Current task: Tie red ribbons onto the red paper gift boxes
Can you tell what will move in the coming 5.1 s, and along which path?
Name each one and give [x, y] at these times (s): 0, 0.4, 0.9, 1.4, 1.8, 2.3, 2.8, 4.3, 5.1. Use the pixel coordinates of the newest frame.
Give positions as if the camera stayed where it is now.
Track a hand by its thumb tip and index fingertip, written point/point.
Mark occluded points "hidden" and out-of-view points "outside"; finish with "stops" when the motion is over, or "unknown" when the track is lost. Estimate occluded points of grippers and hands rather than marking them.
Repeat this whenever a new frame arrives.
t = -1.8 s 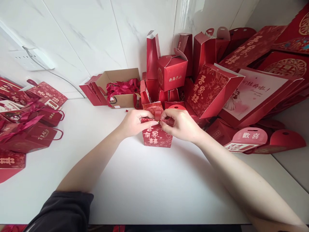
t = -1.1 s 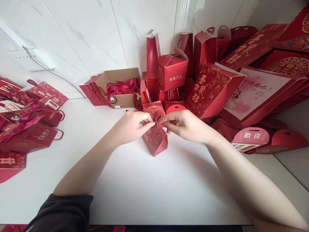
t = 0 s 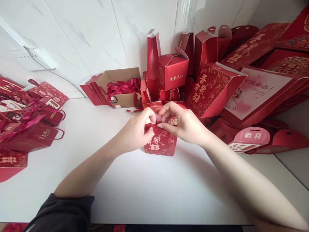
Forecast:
left hand: [151, 130]/[152, 125] [160, 130]/[161, 127] [159, 127]/[157, 132] [161, 126]/[160, 129] [159, 123]/[157, 126] [157, 121]/[156, 125] [157, 121]/[157, 124] [158, 121]/[157, 124] [161, 124]/[158, 123]
right hand: [161, 125]/[161, 117] [161, 125]/[159, 120] [162, 124]/[164, 124] [161, 121]/[166, 122] [162, 116]/[164, 119] [161, 122]/[162, 120] [161, 123]/[163, 119] [163, 121]/[160, 120] [163, 121]/[164, 123]

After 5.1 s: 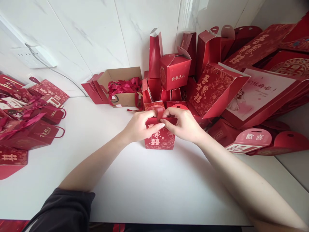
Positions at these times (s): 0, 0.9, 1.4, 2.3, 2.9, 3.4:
left hand: [163, 124]/[160, 123] [158, 119]/[152, 125] [156, 121]/[158, 121] [156, 119]/[155, 122] stops

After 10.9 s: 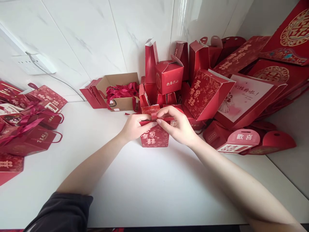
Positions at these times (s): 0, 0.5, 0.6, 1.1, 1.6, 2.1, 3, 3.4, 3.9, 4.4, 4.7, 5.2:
left hand: [157, 124]/[158, 120] [156, 123]/[154, 124] [155, 123]/[150, 128] [157, 125]/[158, 121] [152, 124]/[150, 126] [151, 125]/[148, 129] [147, 140]/[149, 133] [148, 131]/[149, 130] [149, 130]/[149, 130] [141, 125]/[140, 122] [145, 125]/[141, 130] [146, 125]/[142, 132]
right hand: [160, 120]/[159, 119] [160, 121]/[152, 113] [159, 121]/[152, 113] [159, 121]/[153, 119] [156, 124]/[157, 124] [156, 125]/[159, 127] [161, 147]/[151, 134] [160, 132]/[153, 127] [159, 130]/[154, 129] [161, 136]/[153, 129] [159, 124]/[153, 130] [159, 123]/[161, 133]

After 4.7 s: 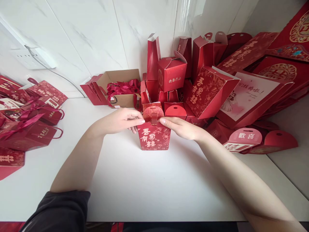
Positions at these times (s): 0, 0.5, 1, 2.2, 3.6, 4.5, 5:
red floral gift box with ribbon loop: [154, 135] [156, 135] [155, 135] [140, 118] [149, 108] [145, 113] [150, 130]
left hand: [146, 122]/[142, 127] [147, 122]/[143, 129] [145, 122]/[139, 131] [132, 99]/[129, 103] [143, 107]/[140, 87] [137, 95]/[144, 99] [150, 122]/[151, 121]
right hand: [161, 121]/[154, 127] [160, 120]/[162, 130] [159, 120]/[162, 132] [156, 124]/[153, 118] [164, 112]/[155, 106] [157, 119]/[163, 99] [158, 118]/[161, 122]

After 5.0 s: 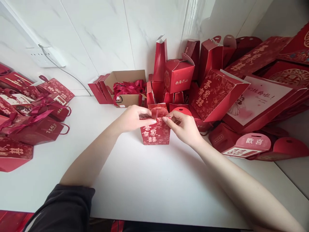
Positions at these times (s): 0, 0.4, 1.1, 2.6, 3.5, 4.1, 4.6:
red floral gift box with ribbon loop: [155, 130] [129, 125] [56, 119] stops
red floral gift box without ribbon: [100, 91] [100, 91] [100, 91] [99, 91] [77, 94] [127, 116] [142, 160]
small orange-red box with rounded top: [158, 110] [158, 110] [158, 110] [158, 110] [158, 110] [158, 110] [158, 119]
left hand: [157, 121]/[158, 121] [127, 110]/[125, 114] [75, 129]/[49, 116] [102, 101]/[98, 101] [89, 98]/[82, 100] [125, 129]/[123, 116] [126, 163]/[138, 147]
right hand: [165, 118]/[167, 122] [170, 116]/[169, 121] [146, 151]/[145, 155] [148, 150]/[146, 153] [148, 148]/[147, 152] [170, 124]/[168, 127] [163, 141]/[156, 129]

